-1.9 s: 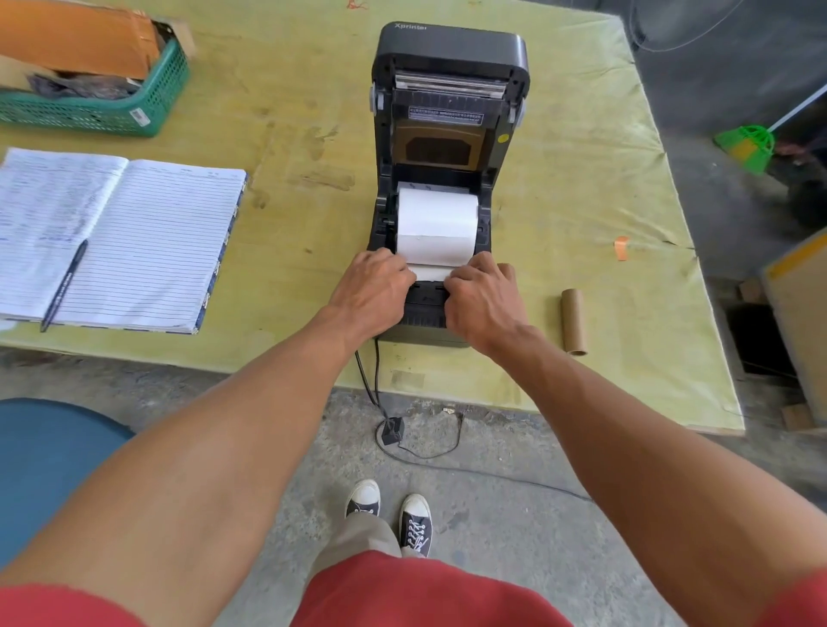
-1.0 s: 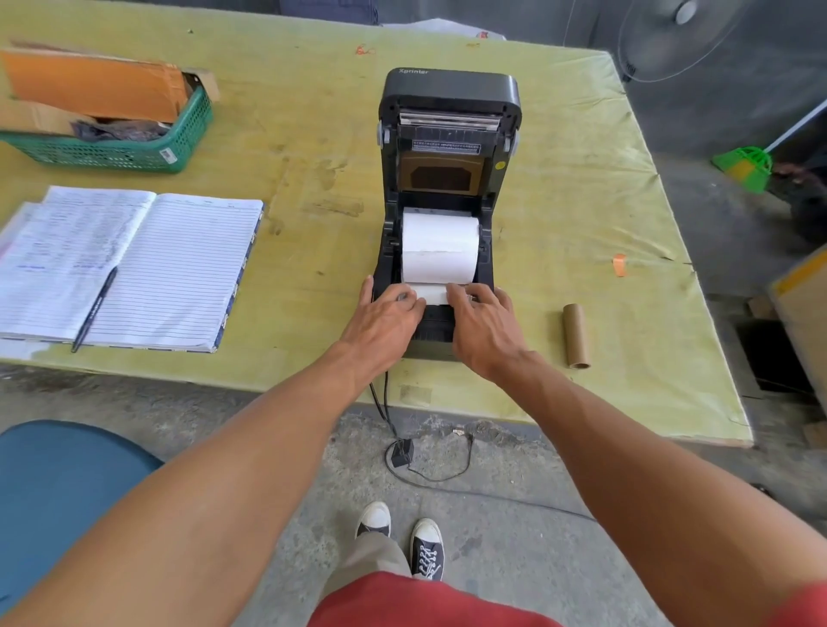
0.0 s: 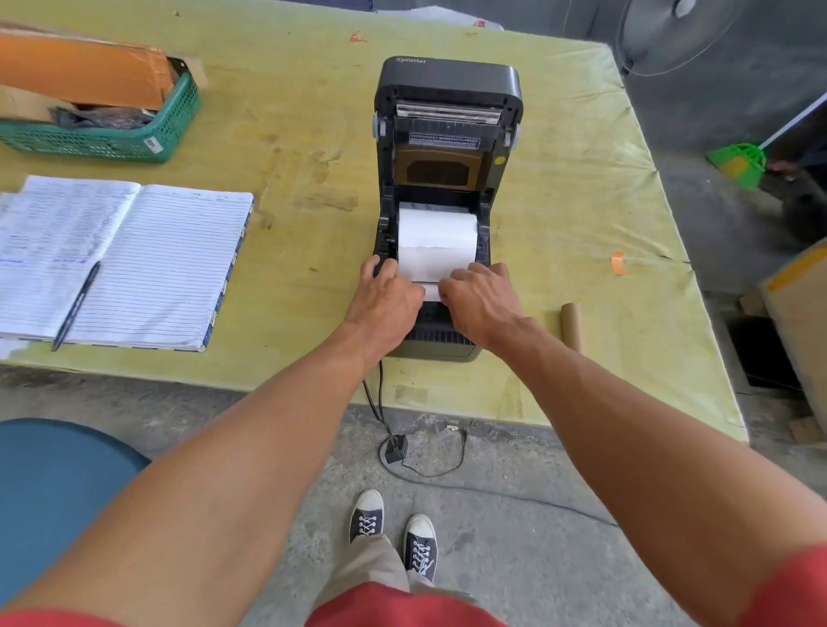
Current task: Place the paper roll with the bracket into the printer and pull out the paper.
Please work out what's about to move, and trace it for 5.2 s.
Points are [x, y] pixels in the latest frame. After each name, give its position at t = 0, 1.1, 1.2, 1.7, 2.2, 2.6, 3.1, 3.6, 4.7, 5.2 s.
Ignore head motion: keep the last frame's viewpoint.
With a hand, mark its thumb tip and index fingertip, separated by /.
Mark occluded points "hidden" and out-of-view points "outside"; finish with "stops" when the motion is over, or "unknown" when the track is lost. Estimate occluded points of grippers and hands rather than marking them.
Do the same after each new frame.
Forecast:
left hand: [399, 292]/[404, 307] [376, 327]/[392, 334] [372, 329]/[390, 339] [386, 339]/[416, 300] [389, 349]/[416, 308] [388, 356]/[415, 315] [401, 379]/[415, 329] [403, 332]/[394, 355] [367, 338]/[405, 333] [385, 276]/[401, 293]
right hand: [462, 293]/[454, 300] [458, 346]/[446, 343] [443, 354]/[440, 330] [452, 358]/[444, 341] [465, 363]/[446, 318] [466, 367]/[446, 321] [453, 391]/[446, 334] [458, 343]/[453, 326] [476, 342]/[457, 324] [480, 296]/[465, 306]

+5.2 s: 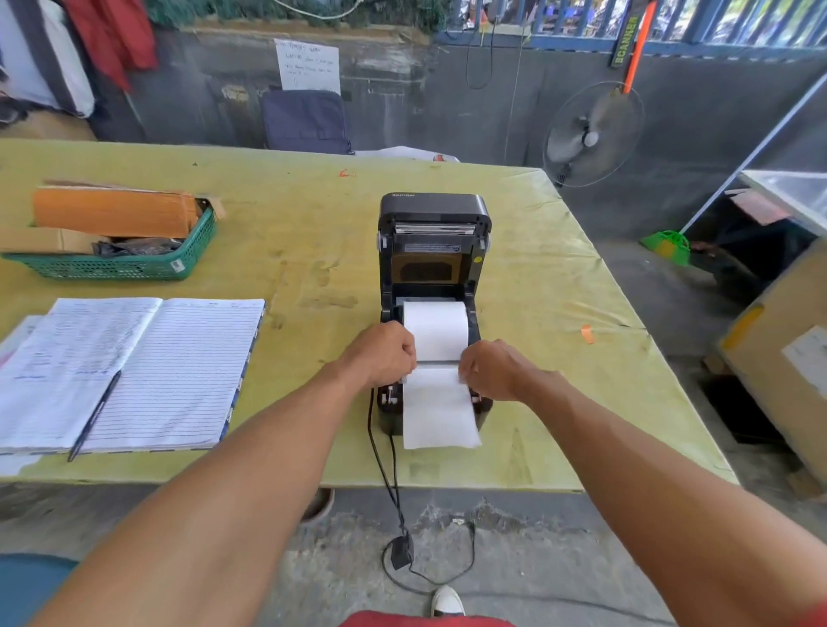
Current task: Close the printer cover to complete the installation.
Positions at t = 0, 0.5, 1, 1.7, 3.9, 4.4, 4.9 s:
black printer cover: [433, 240] [436, 236] [432, 237] [438, 284] [436, 348] stops
left hand: [395, 358]/[410, 371] [386, 200]/[383, 196] [405, 210]/[383, 221] [411, 305]/[384, 302] [396, 378]/[368, 381] stops
right hand: [478, 368]/[465, 379] [502, 207]/[504, 226] [477, 200]/[486, 235] [475, 292]/[487, 304] [484, 372]/[490, 391] stops

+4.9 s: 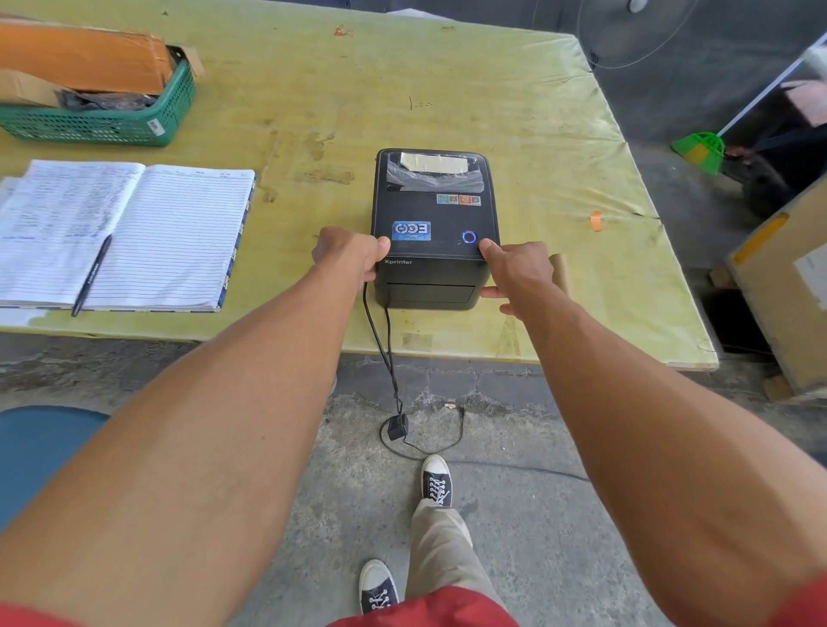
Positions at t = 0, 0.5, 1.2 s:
left hand: [390, 246]/[361, 253] [389, 242]/[365, 252] [373, 258]/[379, 242]
right hand: [482, 240]/[491, 260] [484, 240]/[485, 264] [492, 263]/[495, 252]

